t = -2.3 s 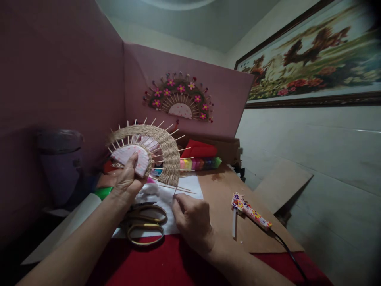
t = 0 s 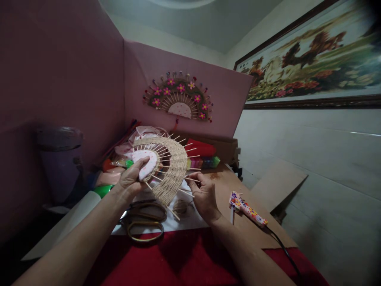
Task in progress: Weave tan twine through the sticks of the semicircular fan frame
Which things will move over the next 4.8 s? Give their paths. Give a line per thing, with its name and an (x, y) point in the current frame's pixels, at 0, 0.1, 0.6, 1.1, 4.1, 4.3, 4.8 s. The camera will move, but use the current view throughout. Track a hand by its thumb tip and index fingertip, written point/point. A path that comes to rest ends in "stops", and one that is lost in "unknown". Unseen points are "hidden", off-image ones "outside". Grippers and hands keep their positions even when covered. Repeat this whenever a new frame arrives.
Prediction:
semicircular woven fan frame: hidden (160, 165) (155, 159) (158, 164) (163, 177) stops
tan twine strand: (189, 177) (189, 177) (188, 172) (192, 176) (199, 171) (200, 170) (202, 168)
right hand: (189, 178)/(187, 180) (188, 178)/(187, 180) (194, 174)/(193, 178) (192, 173)/(194, 177) (197, 169)/(198, 172) (200, 168)/(199, 171) (206, 164)/(207, 167)

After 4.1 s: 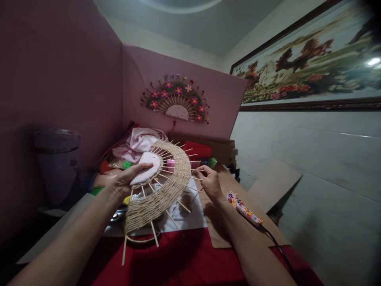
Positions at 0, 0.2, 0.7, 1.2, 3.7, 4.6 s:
semicircular woven fan frame: (161, 179) (160, 178) (159, 179) (160, 182) (153, 69) (159, 62)
ball of tan twine: (182, 208) (182, 208) (182, 208) (182, 208) (179, 194) (173, 142)
left hand: (153, 167)/(157, 165) (153, 168)/(158, 166) (154, 171)/(158, 169) (154, 170)/(159, 169) (126, 60)/(145, 55) (132, 50)/(150, 46)
right hand: (193, 170)/(195, 173) (196, 169)/(196, 172) (203, 166)/(204, 169) (202, 166)/(202, 169) (183, 197)/(183, 179) (175, 128)/(172, 135)

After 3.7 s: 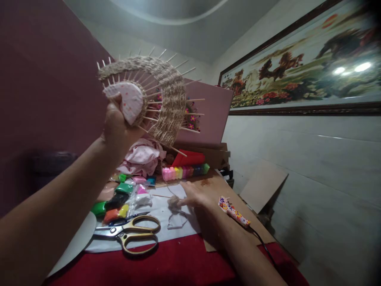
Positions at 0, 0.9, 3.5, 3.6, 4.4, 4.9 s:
semicircular woven fan frame: (146, 97) (151, 91) (188, 165) (191, 175) (190, 186) (189, 186)
tan twine strand: hidden hidden hidden (168, 176) (157, 178) (159, 176)
ball of tan twine: (174, 204) (167, 155) hidden hidden hidden hidden
left hand: (122, 92)/(138, 86) (128, 83)/(143, 79) unknown
right hand: (178, 206)/(178, 188) (168, 140)/(166, 146) (205, 169)/(200, 166) (207, 173)/(201, 171) (207, 177)/(203, 176) (208, 178)/(203, 177)

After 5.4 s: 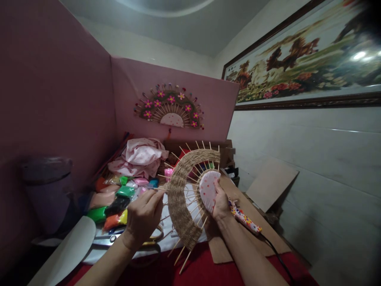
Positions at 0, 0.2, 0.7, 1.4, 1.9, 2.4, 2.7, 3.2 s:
semicircular woven fan frame: (193, 189) (193, 189) (195, 189) (196, 187) (197, 185) (197, 185) (199, 184) (201, 183)
tan twine strand: (166, 188) (166, 190) (167, 191) (167, 193) (168, 194) (169, 199) (171, 200) (174, 198)
left hand: (161, 198)/(167, 193) (163, 200)/(168, 193) (165, 199)/(171, 193) (163, 193)/(169, 199) (168, 200)/(171, 196) (169, 201)/(170, 202) (169, 203)/(172, 205) (173, 203)/(176, 207)
right hand: (215, 179)/(208, 179) (216, 179)/(208, 177) (215, 180)/(208, 178) (216, 182)/(209, 179) (219, 182)/(211, 179) (220, 181)/(212, 178) (221, 182)/(213, 178) (223, 182)/(215, 178)

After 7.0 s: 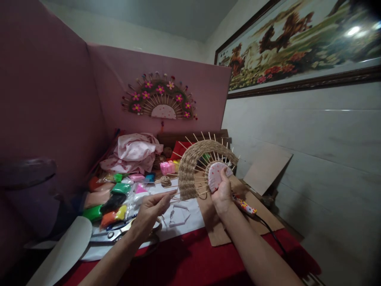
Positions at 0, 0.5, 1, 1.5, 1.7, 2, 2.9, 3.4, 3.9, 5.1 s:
semicircular woven fan frame: hidden (205, 163) (207, 163) (206, 163) (206, 163) (205, 164) (206, 166) (203, 166) (203, 168) (199, 169)
tan twine strand: (177, 191) (169, 191) (171, 187) (171, 189) (172, 191) (173, 194) (175, 195) (173, 196) (169, 196) (170, 202)
left hand: (170, 195)/(177, 192) (160, 186)/(174, 190) (169, 197)/(169, 190) (169, 199)/(172, 196) (171, 200)/(174, 195) (171, 201)/(175, 199) (172, 203)/(177, 200) (171, 196)/(172, 196) (165, 196)/(161, 200) (172, 195)/(171, 200)

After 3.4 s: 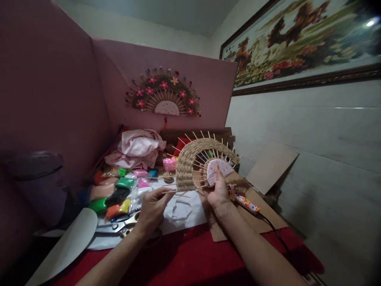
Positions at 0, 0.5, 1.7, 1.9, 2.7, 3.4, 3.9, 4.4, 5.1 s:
semicircular woven fan frame: (206, 163) (206, 165) (202, 166) (201, 165) (207, 163) (204, 163) (202, 164) (201, 165) (199, 166)
tan twine strand: (176, 191) (171, 191) (172, 197) (172, 197) (173, 191) (174, 197) (171, 199) (166, 197) (161, 196)
left hand: (174, 191)/(174, 191) (168, 191)/(164, 194) (174, 190)/(174, 195) (177, 193)/(177, 192) (173, 187)/(176, 201) (174, 193)/(173, 188) (172, 192)/(170, 185) (170, 187)/(170, 184) (163, 185)/(163, 185)
right hand: (215, 166)/(210, 166) (214, 167)/(211, 167) (210, 167)/(208, 166) (211, 167)/(207, 167) (216, 169)/(210, 167) (214, 169)/(207, 168) (211, 168)/(205, 168) (209, 169)/(205, 168) (207, 170)/(203, 168)

